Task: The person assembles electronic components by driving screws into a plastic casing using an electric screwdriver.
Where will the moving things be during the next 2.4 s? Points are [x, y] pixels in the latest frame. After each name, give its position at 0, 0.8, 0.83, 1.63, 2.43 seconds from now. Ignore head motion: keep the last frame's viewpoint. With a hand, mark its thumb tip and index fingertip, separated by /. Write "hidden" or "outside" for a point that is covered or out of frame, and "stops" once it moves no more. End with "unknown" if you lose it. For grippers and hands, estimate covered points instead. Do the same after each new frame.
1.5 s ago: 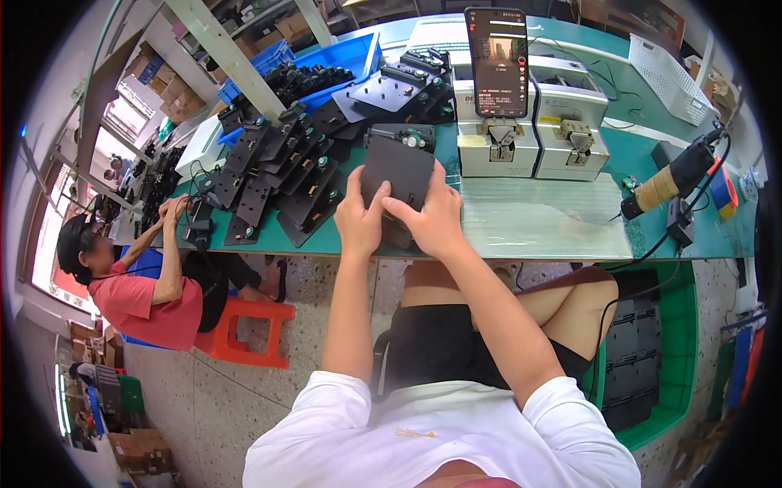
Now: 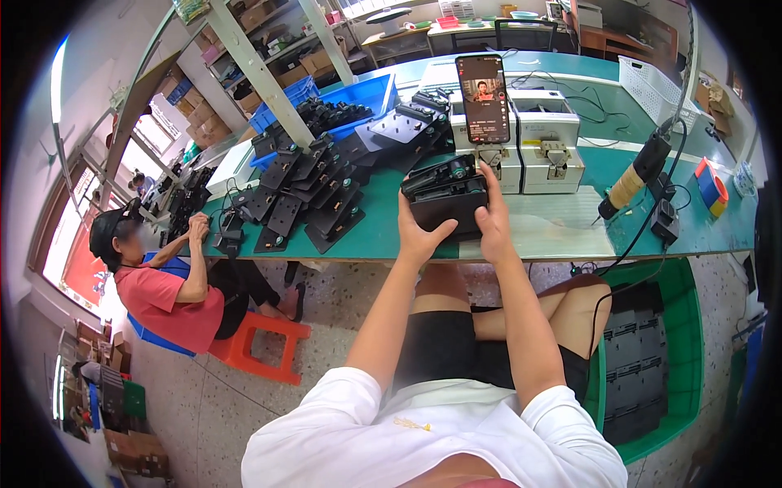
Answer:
left hand: [458, 223]/[413, 178] [443, 224]/[400, 169] [445, 224]/[402, 168] [456, 228]/[434, 188] [455, 219]/[397, 168]
right hand: [476, 206]/[485, 163] [487, 196]/[494, 181] [491, 193]/[495, 179] [500, 191]/[492, 166] [479, 204]/[489, 161]

